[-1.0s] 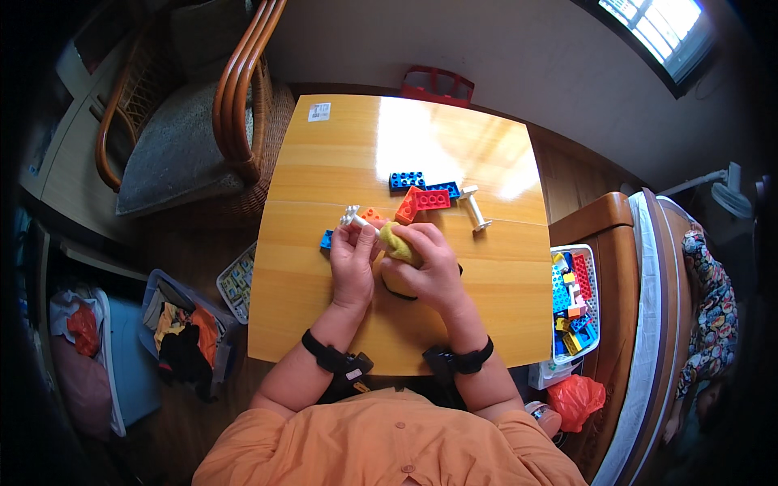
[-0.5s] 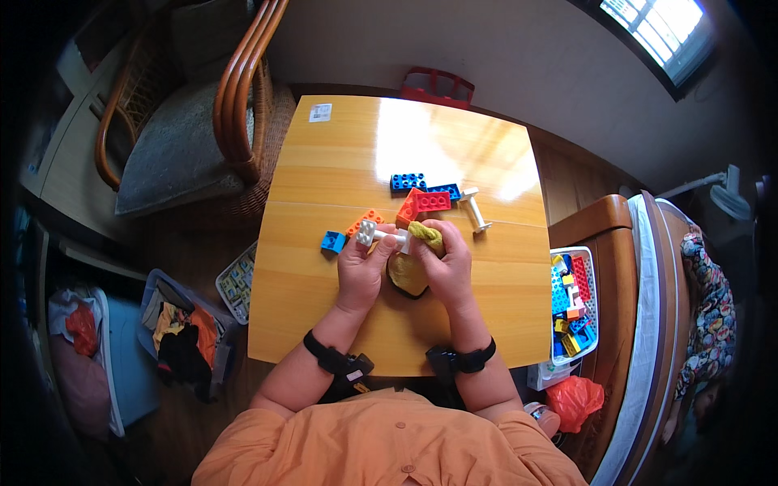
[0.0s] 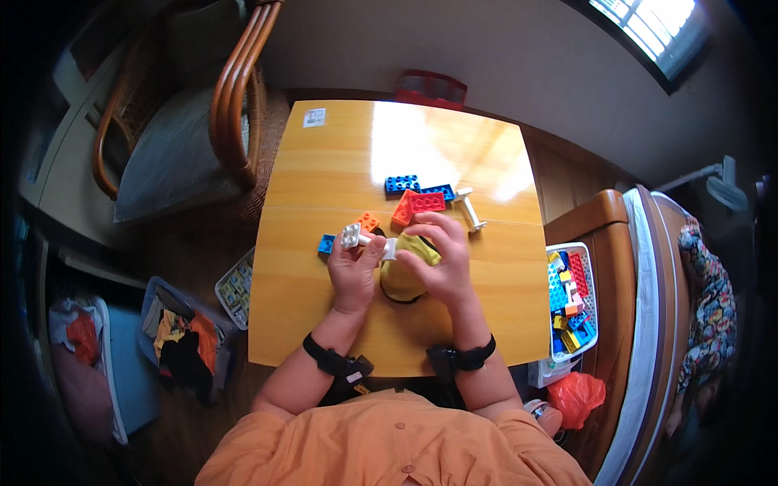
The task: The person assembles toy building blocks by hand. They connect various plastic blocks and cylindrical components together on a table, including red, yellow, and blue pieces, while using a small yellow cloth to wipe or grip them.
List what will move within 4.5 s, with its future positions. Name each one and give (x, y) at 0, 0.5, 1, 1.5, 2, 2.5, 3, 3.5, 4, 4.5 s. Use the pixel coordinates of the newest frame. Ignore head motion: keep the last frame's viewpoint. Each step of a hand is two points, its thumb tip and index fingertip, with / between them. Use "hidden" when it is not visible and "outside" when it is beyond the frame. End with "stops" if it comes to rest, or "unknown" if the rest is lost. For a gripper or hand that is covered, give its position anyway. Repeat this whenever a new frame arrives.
white toy pillar block: (370, 242) (521, 238) hidden hidden hidden hidden hidden hidden hidden hidden
white toy pillar block: (469, 210) (469, 210) (469, 210) (476, 209) (385, 232) (404, 241) (404, 250) (387, 247) (391, 256) (395, 265)
yellow cloth with black trim: (407, 265) (424, 268) (424, 268) (424, 268) (416, 267) (443, 253) (447, 254) (402, 224) (406, 231) (406, 238)
left hand: (381, 240)/(372, 238) (408, 262)/(408, 240) (402, 252)/(405, 242) (413, 253)/(416, 245) (392, 238)/(402, 233) (406, 243)/(415, 234) (404, 246)/(414, 236) (390, 236)/(402, 235) (383, 242)/(399, 247) (390, 242)/(398, 270)
right hand: (402, 255)/(411, 233) (507, 248)/(504, 235) (560, 273)/(576, 262) (469, 232)/(473, 219) (408, 284)/(415, 250) (452, 270)/(458, 253) (439, 279)/(446, 251) (399, 234)/(401, 206) (411, 235)/(408, 211) (408, 246)/(404, 221)

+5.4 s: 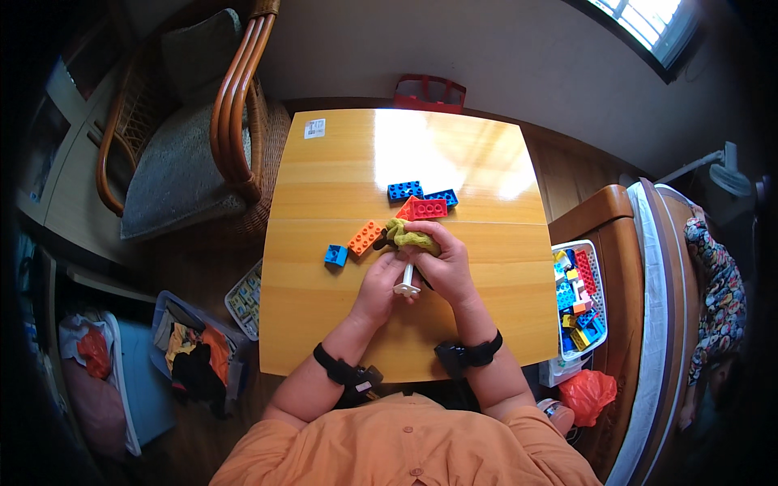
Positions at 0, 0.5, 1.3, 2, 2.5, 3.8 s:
white toy pillar block: (408, 272) (394, 264) (394, 268) (389, 271) (390, 276) (388, 269)
yellow cloth with black trim: (411, 241) (421, 228) (415, 237) (410, 238) (405, 245) (419, 247)
left hand: (399, 252)/(414, 259) (386, 243)/(396, 242) (386, 246)/(403, 247) (382, 247)/(394, 247) (376, 244)/(401, 254) (366, 238)/(398, 235)
right hand: (410, 248)/(408, 227) (428, 231)/(424, 207) (415, 244)/(415, 223) (411, 246)/(410, 219) (402, 254)/(401, 231) (431, 239)/(429, 233)

